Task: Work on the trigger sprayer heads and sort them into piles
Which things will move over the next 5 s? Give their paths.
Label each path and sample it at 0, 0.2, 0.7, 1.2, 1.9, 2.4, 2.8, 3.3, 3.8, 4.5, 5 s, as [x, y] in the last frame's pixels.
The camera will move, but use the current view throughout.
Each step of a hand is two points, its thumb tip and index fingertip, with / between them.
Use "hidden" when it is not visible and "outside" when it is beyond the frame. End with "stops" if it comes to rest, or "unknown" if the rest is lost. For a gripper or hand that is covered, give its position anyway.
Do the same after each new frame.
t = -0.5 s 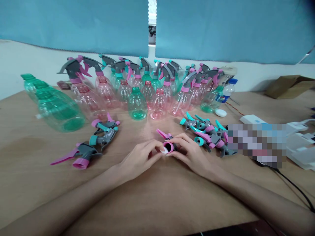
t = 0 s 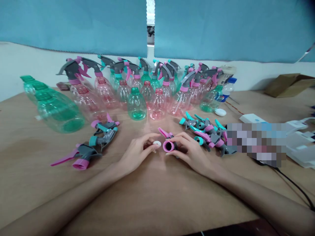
pink and grey trigger sprayer head: [169, 144] [169, 144] [168, 145] [167, 147] [169, 146] [169, 147] [170, 146] [171, 146] [169, 146] [216, 120] [229, 116]
small white gasket disc: [157, 144] [156, 142] [163, 148] [166, 151] [170, 150] [170, 151] hidden hidden hidden [211, 119] [222, 114]
left hand: [159, 145]/[161, 142] [157, 140]/[159, 145] [165, 148]/[161, 152] [165, 151]/[158, 153] [168, 162]/[173, 155] [167, 161]/[172, 156] [168, 159]/[171, 155] [170, 165]/[172, 155] [166, 161]/[172, 156] [164, 152]/[168, 151] [187, 142]/[191, 141]
right hand: [170, 152]/[168, 145] [170, 151]/[168, 144] [169, 154]/[165, 146] [167, 158]/[165, 150] [169, 155]/[167, 148] [169, 156]/[166, 147] [169, 154]/[166, 146] [168, 158]/[165, 147] [169, 155]/[166, 148] [212, 125]/[208, 119] [222, 120]/[220, 115]

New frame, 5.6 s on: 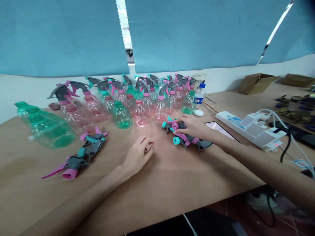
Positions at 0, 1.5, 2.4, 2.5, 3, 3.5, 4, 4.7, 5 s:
pink and grey trigger sprayer head: [73, 164] [73, 164] [73, 164] [73, 164] [75, 185] [61, 191] [125, 167] [149, 146] [148, 153]
small white gasket disc: hidden hidden hidden hidden [79, 192] [102, 180] [127, 167] [151, 145] [150, 154]
left hand: [153, 146]/[155, 146] [146, 153]/[149, 153] [73, 167]/[79, 163] [69, 162]/[73, 159] [70, 185]/[80, 173] [57, 194]/[66, 181] [121, 167]/[127, 167] [136, 149]/[139, 146] [135, 151]/[132, 146]
right hand: [174, 131]/[175, 125] [172, 142]/[175, 130] [149, 148]/[154, 140] [139, 152]/[143, 145] [73, 162]/[77, 148] [89, 169]/[94, 157] [134, 152]/[128, 147] [147, 152]/[149, 147] [143, 161]/[144, 151]

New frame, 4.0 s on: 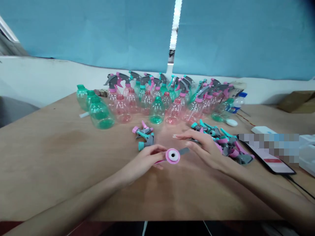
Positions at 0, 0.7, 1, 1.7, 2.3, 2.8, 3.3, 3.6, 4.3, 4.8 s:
pink and grey trigger sprayer head: [172, 155] [190, 142] [188, 147] [187, 144] stops
small white gasket disc: [173, 155] [191, 141] [188, 149] [186, 146] [186, 145] [185, 146] [187, 147] [187, 145] hidden hidden
left hand: [168, 154]/[171, 155] [177, 141]/[178, 139] [175, 143]/[171, 137] [180, 148]/[182, 146] [182, 147]/[182, 145] [180, 153]/[186, 145] [178, 155]/[185, 145] [178, 155]/[187, 145] [181, 150]/[183, 148] [181, 154]/[186, 145]
right hand: [187, 142]/[177, 137] [187, 146]/[188, 142] [182, 154]/[182, 145] [186, 151]/[184, 143] [185, 152]/[182, 140] [186, 149]/[183, 142] [188, 151]/[185, 142] [189, 150]/[184, 139] [183, 151]/[180, 143] [186, 149]/[183, 139]

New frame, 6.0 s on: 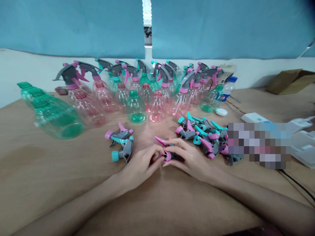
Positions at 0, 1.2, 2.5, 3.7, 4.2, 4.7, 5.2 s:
pink and grey trigger sprayer head: [169, 153] [172, 145] [173, 147] [171, 146] [171, 147] [169, 151] [168, 156]
small white gasket disc: hidden [164, 157] [154, 147] [156, 148] [156, 149] [163, 157] [166, 159]
left hand: [162, 159]/[162, 159] [161, 156]/[162, 162] [158, 148]/[157, 148] [160, 150]/[159, 148] [160, 150]/[158, 148] [159, 155]/[162, 155] [163, 158]/[162, 158]
right hand: [167, 164]/[162, 150] [172, 154]/[168, 143] [172, 157]/[171, 145] [171, 158]/[168, 146] [169, 157]/[167, 145] [168, 159]/[166, 149] [167, 168]/[163, 156]

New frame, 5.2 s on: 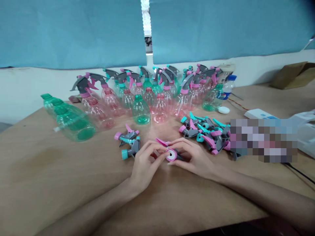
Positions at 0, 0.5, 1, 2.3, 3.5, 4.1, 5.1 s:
pink and grey trigger sprayer head: [172, 153] [174, 152] [175, 152] [173, 153] [188, 131] [213, 131] [213, 126]
small white gasket disc: [171, 155] [174, 154] hidden hidden [185, 131] hidden hidden
left hand: [168, 154]/[167, 155] [173, 165]/[177, 159] [175, 166]/[178, 159] [172, 164]/[176, 161] [163, 155]/[166, 153] [162, 159]/[170, 160] [128, 160]/[127, 149]
right hand: [172, 163]/[168, 152] [175, 160]/[170, 150] [175, 160]/[169, 150] [174, 162]/[169, 152] [183, 139]/[184, 128] [215, 137]/[211, 125] [218, 133]/[214, 126]

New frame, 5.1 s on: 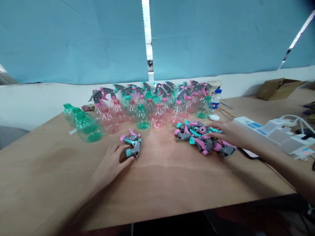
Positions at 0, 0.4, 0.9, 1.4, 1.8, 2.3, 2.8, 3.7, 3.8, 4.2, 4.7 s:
teal and grey trigger sprayer head: [135, 150] [145, 149] [176, 144] [173, 146] [173, 146] [176, 142] [177, 142] [175, 146] stops
left hand: [132, 156]/[131, 148] [143, 152]/[144, 146] [175, 147]/[181, 140] [168, 150]/[171, 144] [169, 152]/[173, 144] [168, 151]/[172, 144] [166, 149]/[169, 142] [168, 151]/[172, 148] [169, 150]/[172, 148] [170, 151]/[174, 147] [169, 153]/[176, 148]
right hand: [206, 134]/[204, 130] [197, 143]/[193, 141] [179, 155]/[177, 141] [172, 153]/[169, 145] [173, 152]/[170, 145] [175, 148]/[174, 142] [177, 148]/[175, 139] [175, 152]/[170, 144] stops

